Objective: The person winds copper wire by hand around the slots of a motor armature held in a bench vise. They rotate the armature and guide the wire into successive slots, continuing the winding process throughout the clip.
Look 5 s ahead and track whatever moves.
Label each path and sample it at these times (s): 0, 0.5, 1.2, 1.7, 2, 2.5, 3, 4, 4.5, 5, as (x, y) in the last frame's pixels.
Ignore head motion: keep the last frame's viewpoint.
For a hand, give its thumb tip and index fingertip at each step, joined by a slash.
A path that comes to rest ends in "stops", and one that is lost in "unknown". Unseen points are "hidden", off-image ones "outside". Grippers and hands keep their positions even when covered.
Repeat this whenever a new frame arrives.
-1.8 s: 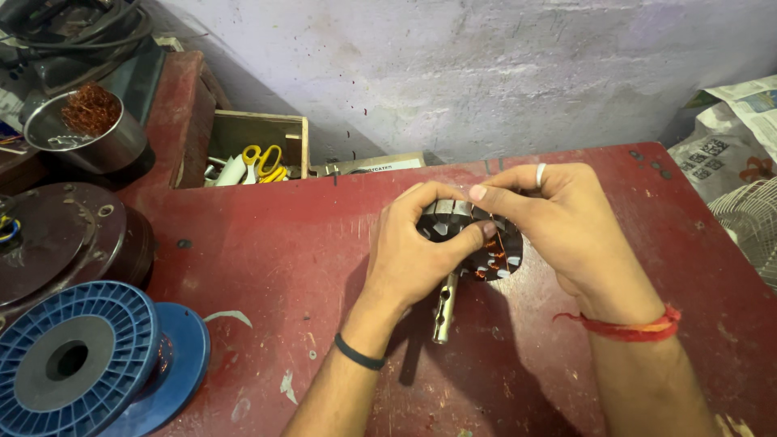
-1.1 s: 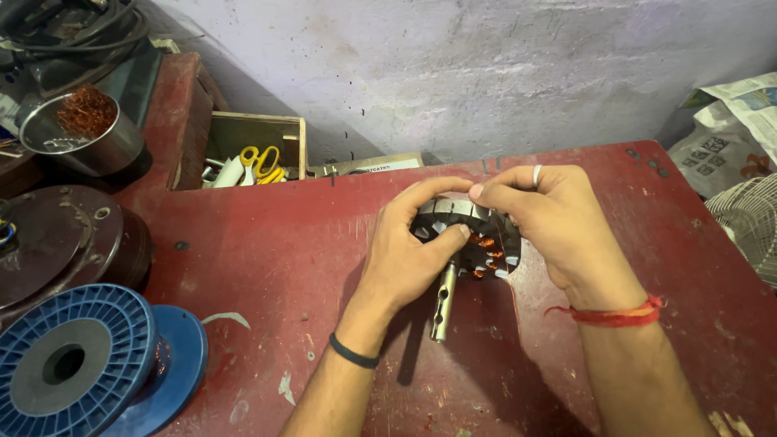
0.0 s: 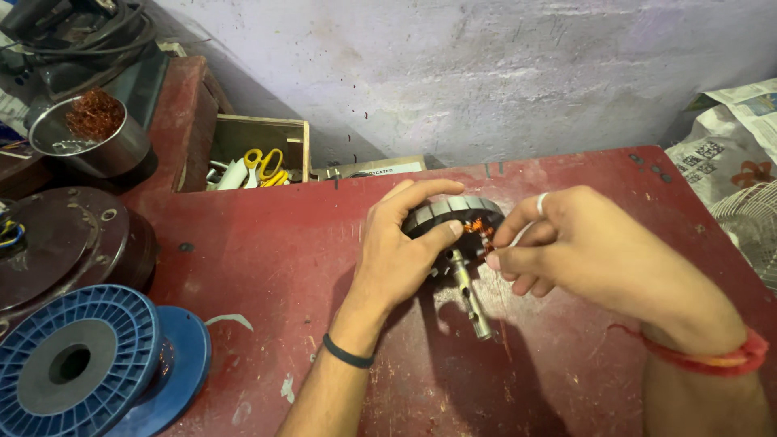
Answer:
thin copper wire strand: (490, 252) (490, 285) (498, 276) (503, 280) (509, 290) (500, 292) (504, 294) (472, 288) stops
left hand: (454, 232)/(456, 193) (446, 230)/(447, 208) (439, 215)/(432, 215) (445, 221)/(436, 221) (451, 223)/(438, 219) (446, 221)/(432, 216) (459, 223)/(447, 205) (444, 221)/(440, 200) (443, 220)/(442, 208) (440, 221)/(440, 215)
right hand: (504, 259)/(504, 261) (471, 256)/(477, 262) (470, 231)/(464, 210) (471, 231)/(467, 213) (479, 235)/(476, 223) (471, 239)/(466, 225) (476, 238)/(479, 240) (467, 221)/(456, 209) stops

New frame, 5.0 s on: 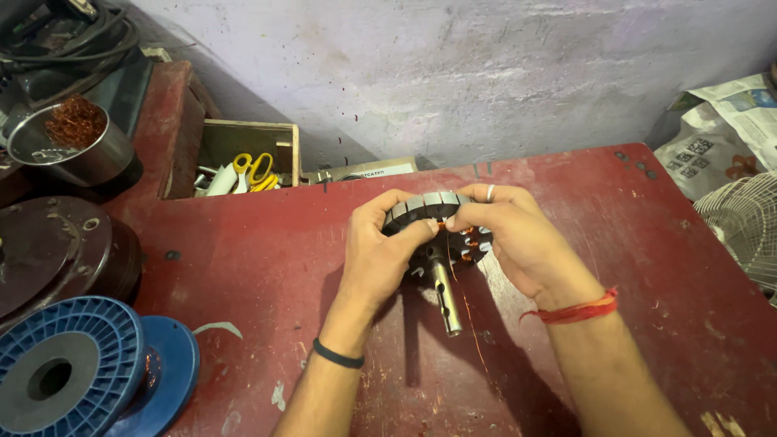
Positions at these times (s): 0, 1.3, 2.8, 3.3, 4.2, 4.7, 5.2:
black slotted motor armature with steel shaft: (435, 234) (441, 238) (441, 238) (442, 239) (453, 245) stops
thin copper wire strand: (461, 295) (469, 300) (469, 300) (461, 289) (466, 222) (466, 220) (475, 227)
left hand: (431, 223)/(430, 217) (420, 225)/(415, 212) (438, 219)/(430, 214) (459, 227)/(434, 214) (477, 242)/(450, 222) (457, 241)/(445, 220) (452, 240)/(449, 217)
right hand: (460, 217)/(449, 210) (445, 251)/(437, 217) (476, 208)/(492, 203) (462, 295)/(454, 297) (468, 207)/(461, 209) (468, 206)/(466, 205) (477, 212)/(480, 202)

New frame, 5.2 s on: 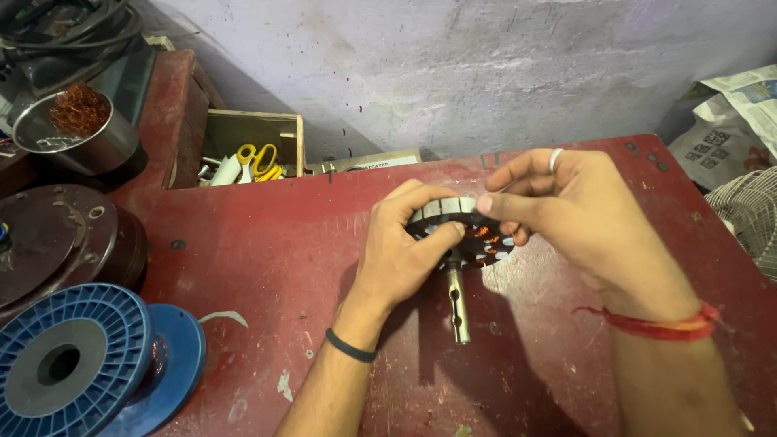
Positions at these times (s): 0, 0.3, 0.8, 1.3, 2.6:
black slotted motor armature with steel shaft: (458, 234) (445, 226) (451, 230) (441, 226) (433, 229)
thin copper wire strand: (481, 215) (487, 212) (492, 213) (472, 229) hidden
left hand: (457, 229)/(454, 205) (443, 213)/(437, 197) (457, 226)/(450, 206) (439, 213)/(441, 200) (397, 187)/(418, 189)
right hand: (483, 200)/(486, 189) (491, 218)/(495, 219) (501, 205)/(501, 204) (486, 237)/(476, 226) (476, 211)/(454, 191)

